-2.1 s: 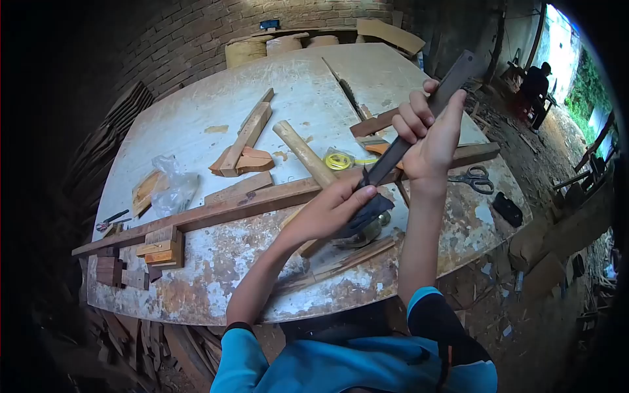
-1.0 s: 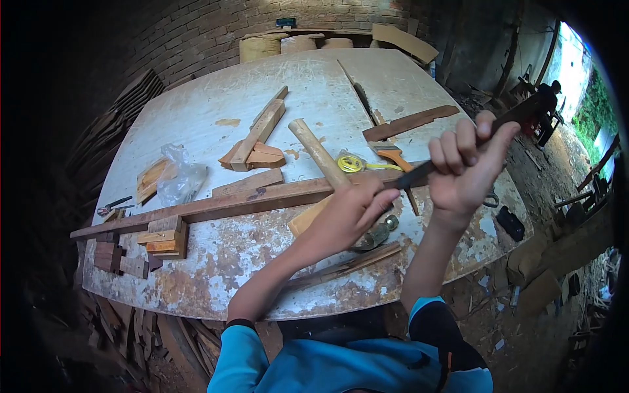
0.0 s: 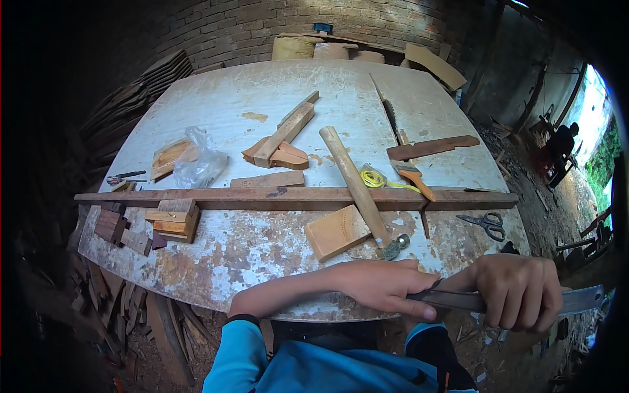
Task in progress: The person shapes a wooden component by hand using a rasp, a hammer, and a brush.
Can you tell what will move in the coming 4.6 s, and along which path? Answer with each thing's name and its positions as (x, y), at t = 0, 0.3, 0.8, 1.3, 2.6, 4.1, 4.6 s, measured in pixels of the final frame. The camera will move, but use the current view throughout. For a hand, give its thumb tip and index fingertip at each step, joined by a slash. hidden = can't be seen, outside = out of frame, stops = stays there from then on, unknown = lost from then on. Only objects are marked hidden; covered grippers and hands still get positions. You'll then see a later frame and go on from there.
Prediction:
hacksaw blade with black wrapped handle: (482, 302) (471, 287) (469, 288) (452, 175) (478, 225) (476, 253) (475, 192)
left hand: (431, 319)/(422, 303) (419, 305)/(400, 298) (432, 278)/(399, 299) (398, 203)/(378, 186) (431, 251)/(417, 250) (414, 255)/(411, 254) (416, 222)/(394, 212)
right hand: (556, 317)/(531, 325) (547, 305)/(525, 311) (543, 298)/(521, 306) (513, 171)/(483, 160) (567, 204)/(554, 173) (578, 248)/(539, 251) (534, 179)/(495, 175)

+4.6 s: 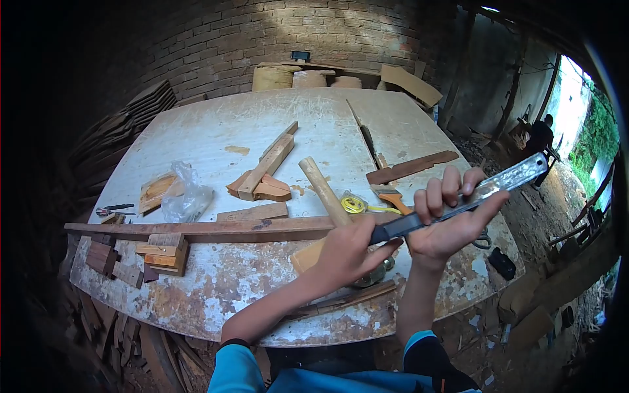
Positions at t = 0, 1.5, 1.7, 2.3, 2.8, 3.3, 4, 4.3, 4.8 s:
hacksaw blade with black wrapped handle: (447, 208) (299, 135) (293, 135) (258, 153) (262, 133) (263, 136) (478, 145) (368, 191) (343, 208)
claw hammer with wooden handle: (334, 208) (334, 208) (334, 208) (334, 208) (334, 208) (334, 208) (334, 208) (334, 208) (351, 224)
left hand: (394, 244)/(373, 236) (313, 177)/(332, 189) (308, 173)/(323, 182) (275, 186)/(288, 176) (288, 163)/(280, 172) (292, 161)/(284, 172) (297, 185)/(287, 191) (302, 245)/(299, 226) (320, 289)/(328, 254)
right hand: (504, 188)/(465, 191) (352, 181)/(332, 175) (322, 192)/(311, 188) (318, 212)/(320, 238) (309, 192)/(305, 219) (305, 198)/(323, 193) (474, 190)/(450, 206) (384, 242)/(381, 253) (364, 262)/(374, 253)

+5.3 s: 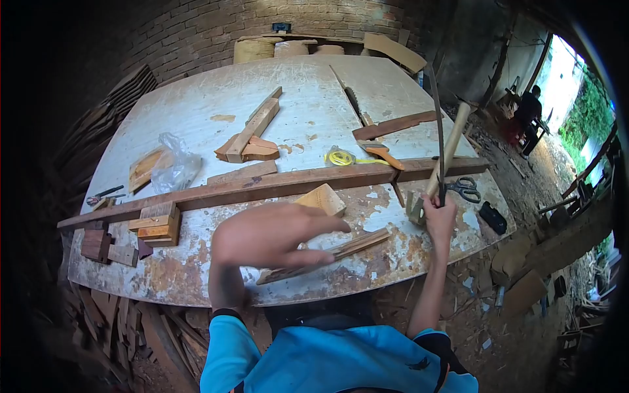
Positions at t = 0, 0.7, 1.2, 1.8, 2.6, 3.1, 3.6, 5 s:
hacksaw blade with black wrapped handle: (439, 133) (424, 175) (294, 164) (255, 167) (236, 166) (376, 110) (353, 119) (330, 135)
claw hammer with wooden handle: (447, 159) (413, 166) stops
light rectangular wooden block: (320, 202) (249, 215) (233, 218) stops
long split wooden stick: (336, 253) (336, 253) (336, 253) (336, 253) (336, 253) (332, 253) (292, 192) (328, 167)
left hand: (331, 261)/(342, 227) (285, 221)/(282, 215) (241, 177)/(328, 162) (279, 199)/(300, 197) (241, 154)/(244, 147) (286, 282)/(278, 264) (253, 170)/(236, 144) (333, 188)/(312, 167)
right hand: (423, 196)/(432, 203) (422, 207)/(432, 203) (323, 260)/(324, 300) (304, 265)/(298, 255) (311, 191)/(305, 177) (377, 157)/(374, 165) (363, 165)/(359, 176) (347, 177)/(348, 181)

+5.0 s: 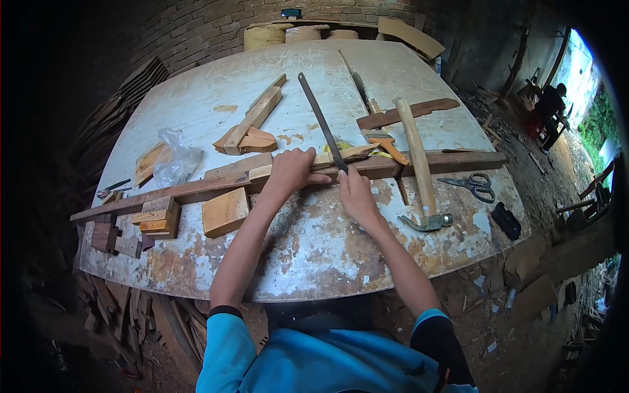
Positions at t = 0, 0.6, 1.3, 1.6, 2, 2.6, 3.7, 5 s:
hacksaw blade with black wrapped handle: (323, 126) (325, 128) (329, 164) (322, 135) (322, 151) (322, 150) (325, 171) (325, 166)
left hand: (327, 183)/(306, 160) (333, 184)/(312, 165) (335, 185)/(315, 166) (329, 182)/(315, 166) (331, 183)/(317, 167) (332, 186)/(316, 165) stops
right hand: (341, 172)/(344, 176) (337, 181)/(344, 177) (342, 225)/(348, 219) (334, 186)/(340, 183) (339, 205)/(345, 204) (342, 203)/(346, 192) (343, 243)/(341, 201) (352, 218)/(345, 180)

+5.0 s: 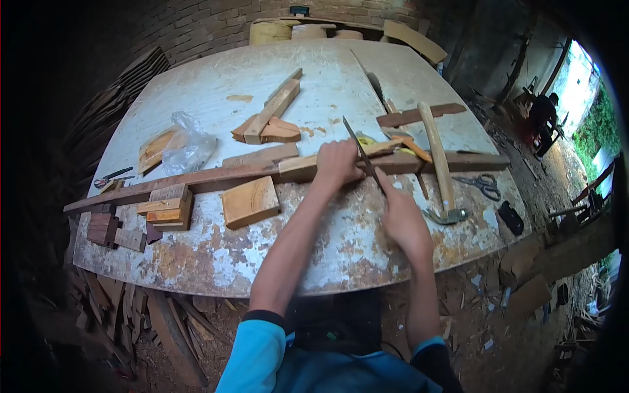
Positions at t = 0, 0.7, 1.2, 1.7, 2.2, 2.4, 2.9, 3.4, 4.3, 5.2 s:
hacksaw blade with black wrapped handle: (365, 157) (373, 182) (372, 181) (368, 171) (362, 148) (358, 139) (365, 164) (369, 178) (367, 167) (377, 200)
right hand: (390, 208)/(383, 172) (390, 243)/(390, 205) (387, 249)/(388, 213) (384, 217)/(384, 182) (381, 211)/(378, 175) (374, 201)/(374, 167) (379, 225)/(380, 194) (383, 237)/(383, 203) (382, 230)/(383, 194) (398, 273)/(402, 239)

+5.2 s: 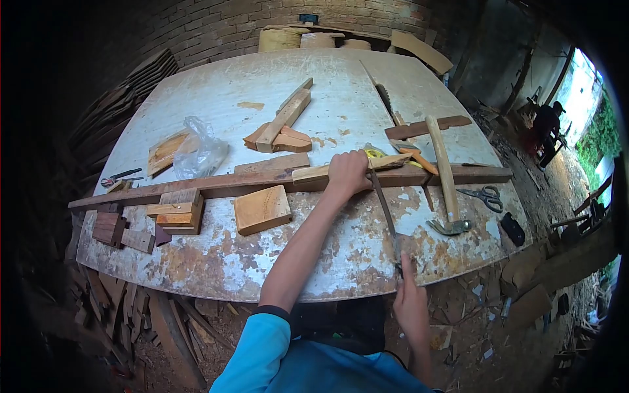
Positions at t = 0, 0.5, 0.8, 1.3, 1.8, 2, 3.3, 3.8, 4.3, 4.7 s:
hacksaw blade with black wrapped handle: (386, 211) (405, 204) (389, 194) (382, 194) (376, 179) (370, 162) (379, 201) (384, 198) (388, 202) (389, 202)
left hand: (370, 185)/(357, 166) (371, 187)/(358, 164) (372, 188)/(355, 168) (370, 189)/(357, 171) (372, 188)/(358, 167) (371, 187)/(357, 168) (352, 174)/(347, 160) (366, 167)/(358, 158) (365, 172)/(358, 160) (374, 191)/(358, 167)
right hand: (405, 281)/(409, 249) (419, 272)/(425, 240) (406, 258)/(409, 225) (396, 270)/(401, 227) (391, 250)/(394, 213) (385, 230)/(389, 192) (389, 271)/(395, 233) (391, 273)/(398, 235) (394, 277)/(403, 239) (393, 282)/(405, 241)

